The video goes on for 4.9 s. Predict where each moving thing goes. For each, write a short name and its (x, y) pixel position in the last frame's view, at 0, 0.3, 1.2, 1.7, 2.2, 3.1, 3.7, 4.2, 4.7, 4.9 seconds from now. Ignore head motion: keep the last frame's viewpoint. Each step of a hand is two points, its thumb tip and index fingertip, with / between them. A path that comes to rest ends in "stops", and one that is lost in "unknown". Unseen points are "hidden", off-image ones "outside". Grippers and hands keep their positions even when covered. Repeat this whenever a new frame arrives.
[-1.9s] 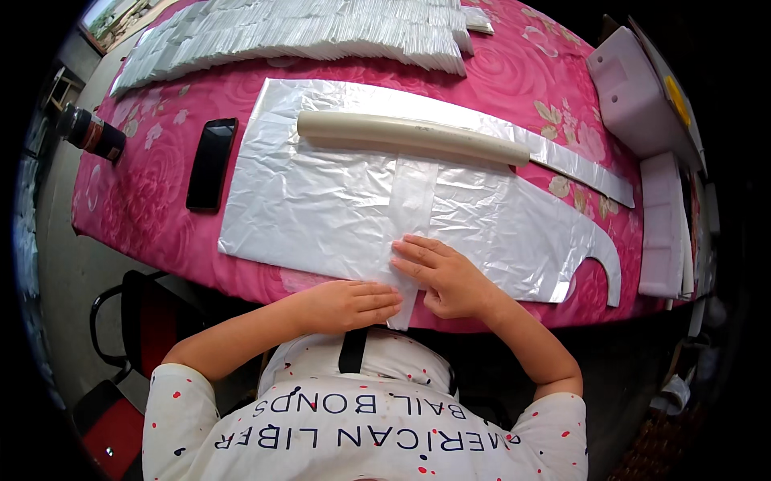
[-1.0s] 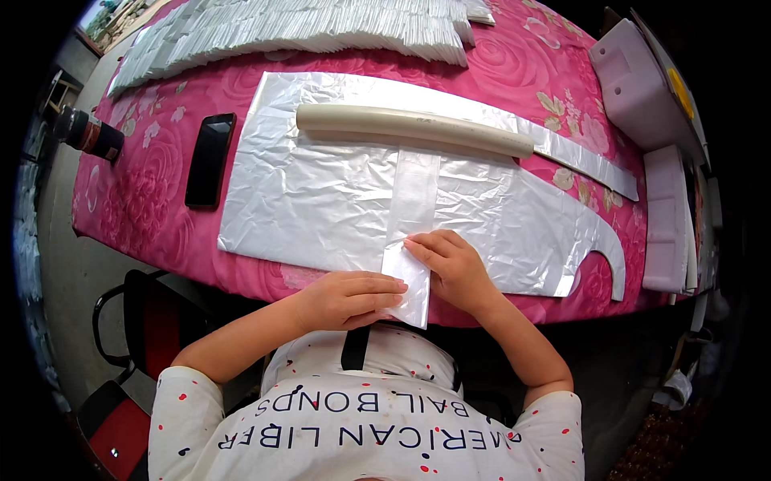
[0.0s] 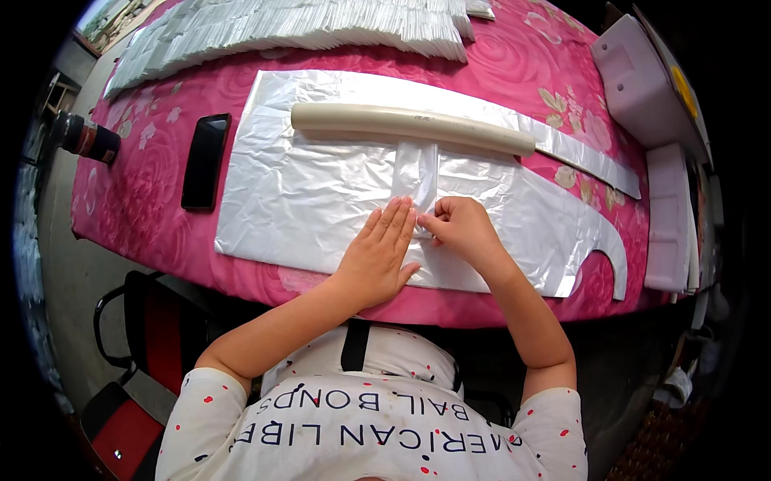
cream plastic pipe: (416, 124) (416, 124) (416, 124) (416, 124) (416, 124) (416, 124) (416, 124) (416, 124) (421, 206) (453, 212)
thin white plastic apron: (417, 196) (419, 193) (412, 201) (410, 193) (418, 192) (295, 278) (401, 181) (505, 68) stops
left hand: (414, 265)/(412, 212) (410, 251)/(414, 202) (393, 241)/(398, 206) (397, 211)/(386, 162) (434, 236)/(415, 168) (301, 321)/(311, 313) (328, 312)/(330, 291) (336, 316)/(341, 297) (417, 248)/(420, 187) (453, 250)/(460, 187)
right hand: (422, 220)/(430, 223) (425, 225)/(421, 189) (433, 222)/(428, 220) (425, 197)/(435, 214) (423, 210)/(438, 218) (285, 287)/(287, 237) (424, 178)/(427, 172) (486, 86)/(499, 73) (463, 272)/(463, 235) (525, 243)/(537, 212)

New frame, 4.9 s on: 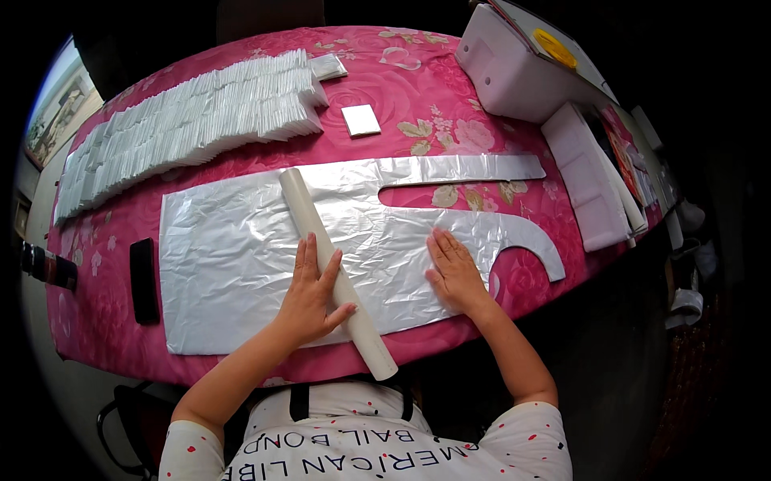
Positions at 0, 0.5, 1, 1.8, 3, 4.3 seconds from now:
cream plastic pipe: (335, 274) (368, 280) (365, 280) (377, 281) stops
thin white plastic apron: (361, 250) (390, 256) (400, 267) (311, 259) (313, 248) (237, 240)
left hand: (352, 305)/(336, 250) (384, 309)/(377, 259) (398, 298)/(387, 265) (202, 287)/(205, 284) (360, 287)/(355, 247) (356, 275)/(351, 237)
right hand: (430, 272)/(432, 239) (531, 238)/(534, 234) (417, 288)/(421, 277) (386, 374)/(399, 364) (384, 172)/(371, 184) (253, 309)/(242, 264)

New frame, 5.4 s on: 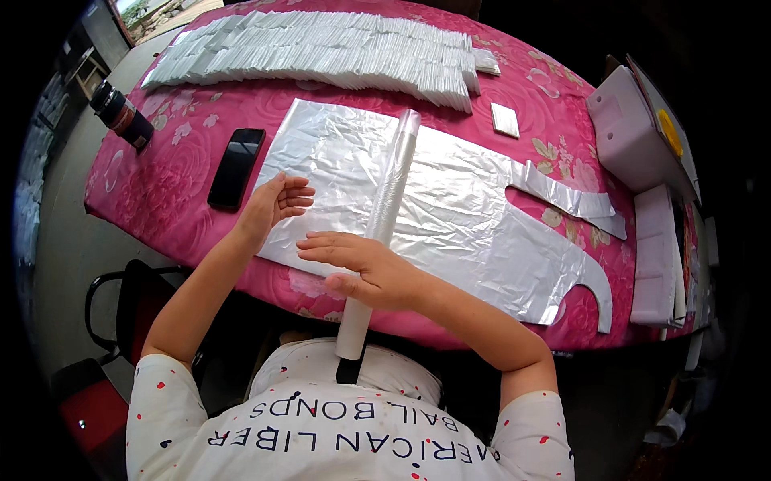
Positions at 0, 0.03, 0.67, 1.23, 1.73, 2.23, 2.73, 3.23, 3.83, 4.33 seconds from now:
cream plastic pipe: (382, 228) (372, 226) (288, 205) (322, 212) (364, 236) (338, 292) (331, 307) (377, 274) (393, 246) (451, 227)
thin white plastic apron: (385, 204) (377, 202) (300, 163) (335, 187) (385, 203) (382, 249) (440, 236) (427, 228) (423, 217) (414, 235)
left hand: (277, 174)/(304, 185) (265, 182)/(292, 192) (268, 292)/(247, 254) (282, 310)/(319, 294) (324, 280)/(336, 290) (311, 324)/(321, 333) (297, 347)/(301, 342) (343, 287)/(359, 254) (376, 333)/(398, 280) (392, 344)/(408, 292)
right hand: (329, 281)/(308, 250) (327, 277)/(306, 248) (262, 201)/(263, 167) (317, 167)/(329, 157) (343, 226)/(358, 213) (433, 195)/(428, 203) (512, 187)/(513, 191) (483, 179)/(486, 182) (463, 169)/(478, 152) (465, 254)/(468, 219)

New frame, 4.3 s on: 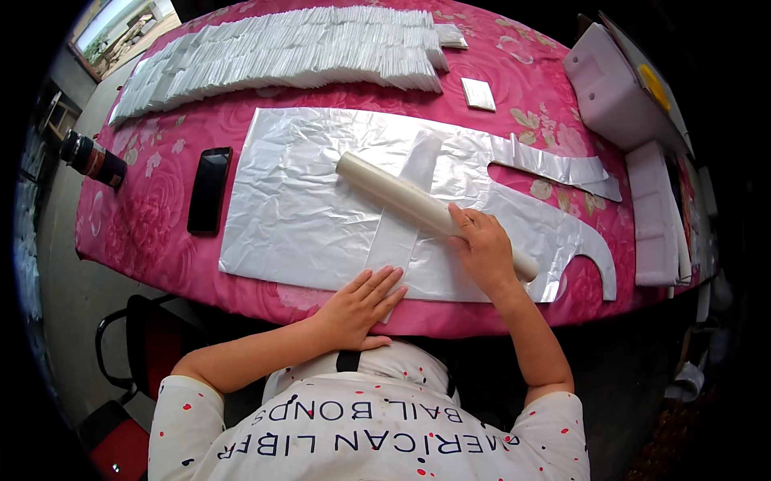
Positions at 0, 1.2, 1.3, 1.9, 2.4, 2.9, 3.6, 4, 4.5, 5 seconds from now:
cream plastic pipe: (436, 215) (419, 160) stops
thin white plastic apron: (400, 228) (399, 244) (398, 246) (399, 248) (405, 209) (405, 210) (398, 237) (396, 216) (401, 209) (405, 210)
left hand: (393, 342)/(401, 287) (376, 339)/(400, 315) (374, 337)/(398, 313) (378, 298)/(398, 262) (402, 269)/(403, 220) (400, 264)/(401, 214) (370, 277)/(395, 249) (384, 224)/(369, 191) (401, 243)/(410, 204) (425, 255)/(403, 190)
right hand: (455, 240)/(453, 205) (431, 226)/(412, 200) (422, 271)/(397, 252) (418, 277)/(405, 258) (417, 232)/(419, 244) (420, 245)/(415, 209) (418, 263)/(401, 252) (413, 221)/(417, 230) (411, 214)/(421, 232) (413, 222)/(421, 234)

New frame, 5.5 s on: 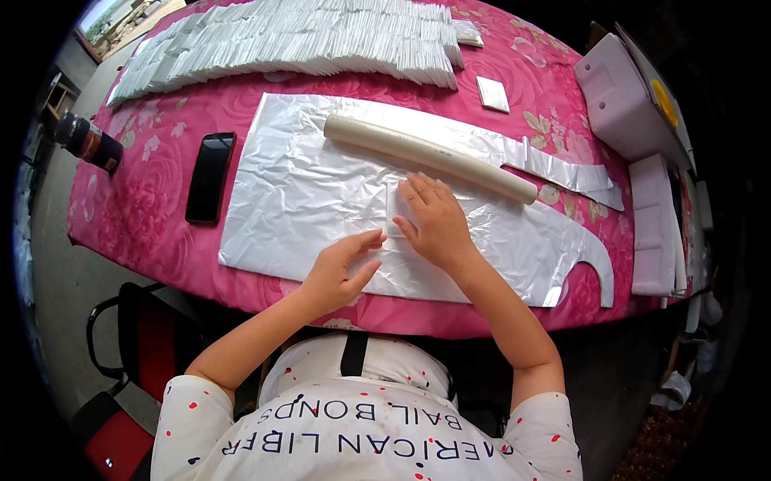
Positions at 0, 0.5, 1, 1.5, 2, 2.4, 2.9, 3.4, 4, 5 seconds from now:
cream plastic pipe: (431, 156) (431, 156) (431, 156) (431, 156) (439, 202) (461, 235) (474, 238) (484, 238) (473, 238) (477, 251)
thin white plastic apron: (402, 208) (288, 318) (378, 223) (493, 94) stops
thin white plastic apron: (367, 202) (367, 202) (367, 202) (367, 202) (367, 202) (367, 202) (467, 215) (554, 238) (407, 207) (447, 199)
left hand: (375, 265)/(377, 230) (299, 322)/(307, 325) (322, 300)/(320, 274) (331, 314)/(332, 287) (374, 299)/(384, 265) (467, 290)/(479, 236) (479, 285)/(492, 237) (502, 272)/(501, 234) (282, 203)/(284, 191) (457, 253)/(465, 214)
right hand: (397, 218)/(407, 184) (279, 350)/(270, 305) (410, 225)/(408, 217) (502, 104)/(516, 95) (466, 263)/(477, 233) (498, 261)/(505, 232) (596, 266)/(600, 260) (514, 266)/(522, 259) (446, 337)/(466, 328) (491, 201)/(484, 226)

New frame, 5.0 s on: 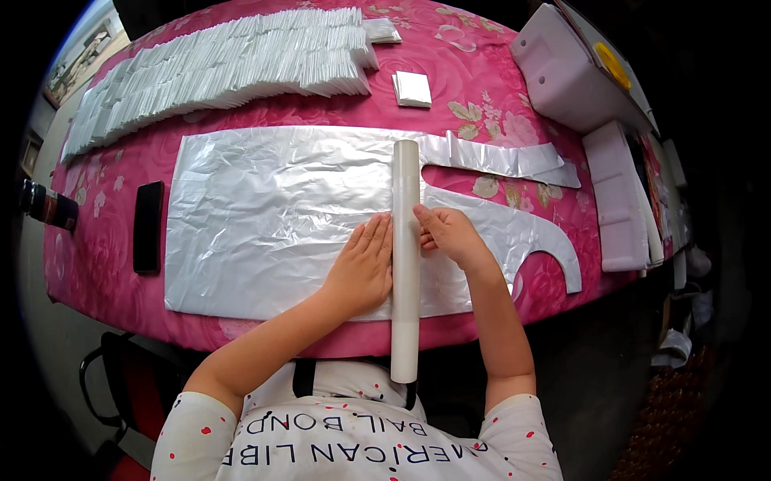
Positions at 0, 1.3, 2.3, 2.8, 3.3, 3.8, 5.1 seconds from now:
cream plastic pipe: (406, 261) (406, 261) (391, 253) (244, 253) (199, 252) (229, 282) (257, 320)
thin white plastic apron: (337, 222) (331, 212) (363, 222) (275, 205) (230, 190) (274, 229) (287, 270)
left hand: (388, 266)/(390, 223) (394, 265)/(392, 223) (337, 148)/(365, 165) (158, 287)/(188, 284) (220, 341)/(174, 301) (197, 392)/(256, 362) (239, 368)/(263, 368)
right hand: (414, 206)/(414, 232) (208, 208)/(209, 189) (392, 293)/(385, 250) (244, 279)/(227, 252) (178, 229)/(173, 190) (222, 203)/(232, 177) (298, 202)/(314, 187)

